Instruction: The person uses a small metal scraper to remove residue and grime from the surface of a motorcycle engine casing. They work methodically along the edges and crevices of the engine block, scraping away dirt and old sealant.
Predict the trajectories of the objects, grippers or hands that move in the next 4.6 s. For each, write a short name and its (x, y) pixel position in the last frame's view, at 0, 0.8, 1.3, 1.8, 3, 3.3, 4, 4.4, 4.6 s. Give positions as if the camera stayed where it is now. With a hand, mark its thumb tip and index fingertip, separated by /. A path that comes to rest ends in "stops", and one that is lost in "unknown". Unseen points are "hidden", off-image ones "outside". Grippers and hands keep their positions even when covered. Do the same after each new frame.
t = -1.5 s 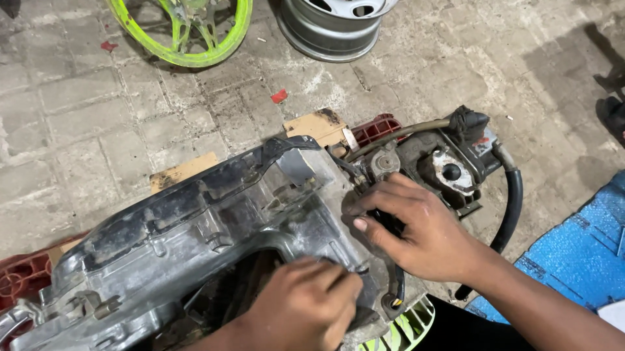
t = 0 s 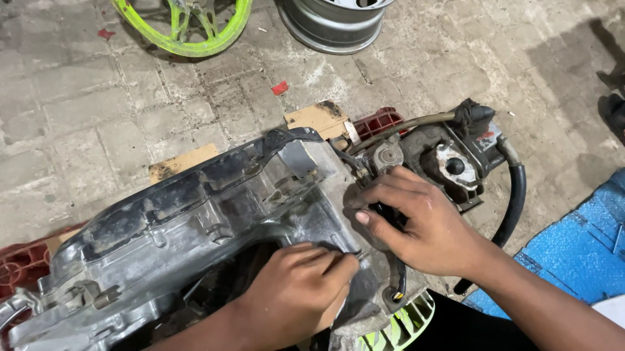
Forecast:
left hand: (346, 273)/(339, 278) (355, 283)/(354, 287) (354, 276)/(356, 271) (348, 268)/(347, 273) (356, 273)/(363, 261) (362, 278)/(365, 270) (362, 287)/(367, 288) (362, 279)/(363, 280) (360, 277)/(354, 277)

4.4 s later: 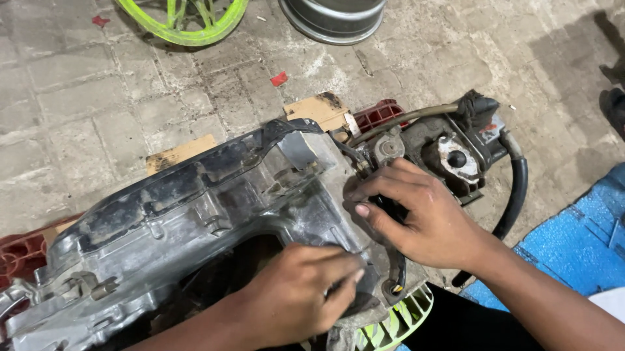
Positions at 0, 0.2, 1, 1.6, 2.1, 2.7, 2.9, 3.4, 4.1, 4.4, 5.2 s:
small metal scraper: (363, 252) (365, 254) (372, 274) (366, 288) (368, 288) hidden hidden hidden hidden hidden hidden
left hand: (362, 272)/(363, 272) (360, 269)/(354, 270) (363, 304)/(369, 282) (357, 291)/(372, 273) (361, 295)/(371, 276) (358, 288)/(372, 270) (359, 292)/(373, 277) (355, 303)/(364, 289) (356, 305)/(371, 288) (360, 294)/(372, 283) (346, 294)/(356, 284)

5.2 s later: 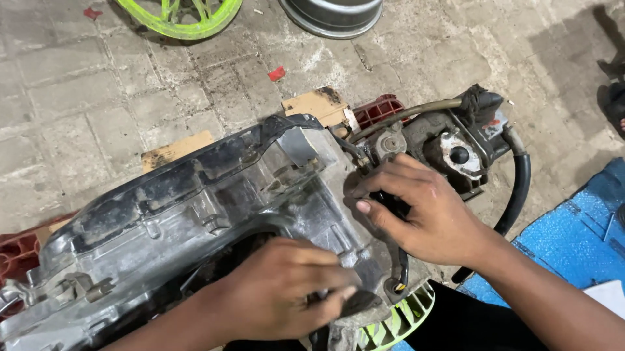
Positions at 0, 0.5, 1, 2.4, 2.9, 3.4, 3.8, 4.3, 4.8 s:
left hand: (348, 294)/(358, 283) (335, 273)/(356, 259) (351, 266)/(336, 277) (375, 261)/(376, 248) (369, 259)/(364, 251) (364, 264)/(362, 257) (349, 269)/(350, 266) (343, 266)/(353, 261) (356, 257)/(349, 266)

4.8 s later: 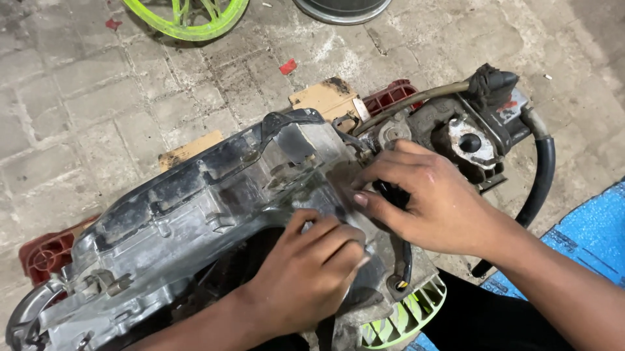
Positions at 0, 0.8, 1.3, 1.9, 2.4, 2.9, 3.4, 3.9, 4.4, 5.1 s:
left hand: (357, 252)/(349, 262) (353, 262)/(355, 261) (344, 255)/(345, 257) (370, 267)/(360, 270) (364, 255)/(367, 249) (352, 251)/(361, 244) (351, 251)/(344, 261) (366, 271)/(359, 268) (358, 263)/(349, 271) (349, 279)/(346, 282)

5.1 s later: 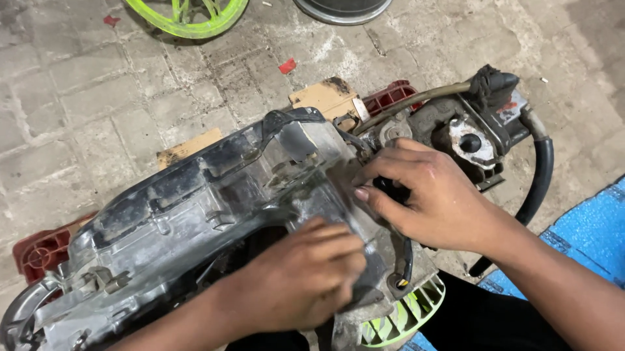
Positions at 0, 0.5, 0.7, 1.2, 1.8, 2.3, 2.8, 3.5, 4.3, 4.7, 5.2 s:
small metal scraper: hidden hidden hidden (337, 243) (355, 239) (361, 241) hidden hidden hidden hidden hidden
left hand: (351, 278)/(347, 281) (351, 271)/(334, 277) (331, 247)/(329, 247) (335, 241)/(328, 236) (353, 243)/(355, 233) (358, 235)/(357, 236) (355, 235)/(359, 223) (356, 237)/(357, 231) (356, 236)/(357, 232) (354, 235)/(359, 221) (354, 233)/(355, 229)

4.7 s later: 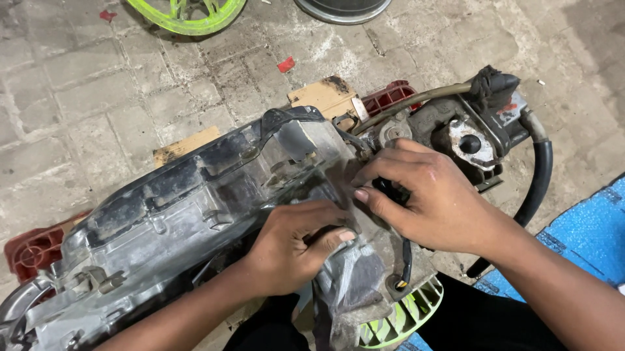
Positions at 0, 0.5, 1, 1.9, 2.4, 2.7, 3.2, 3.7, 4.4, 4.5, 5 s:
left hand: (352, 234)/(357, 221) (352, 233)/(353, 229) (350, 233)/(355, 231) (349, 240)/(354, 229) (349, 238)/(354, 227) (350, 238)/(356, 231) (353, 242)/(355, 239) (352, 237)/(354, 234) (352, 243)/(352, 237) (349, 239)/(356, 233) (353, 240)/(355, 232)

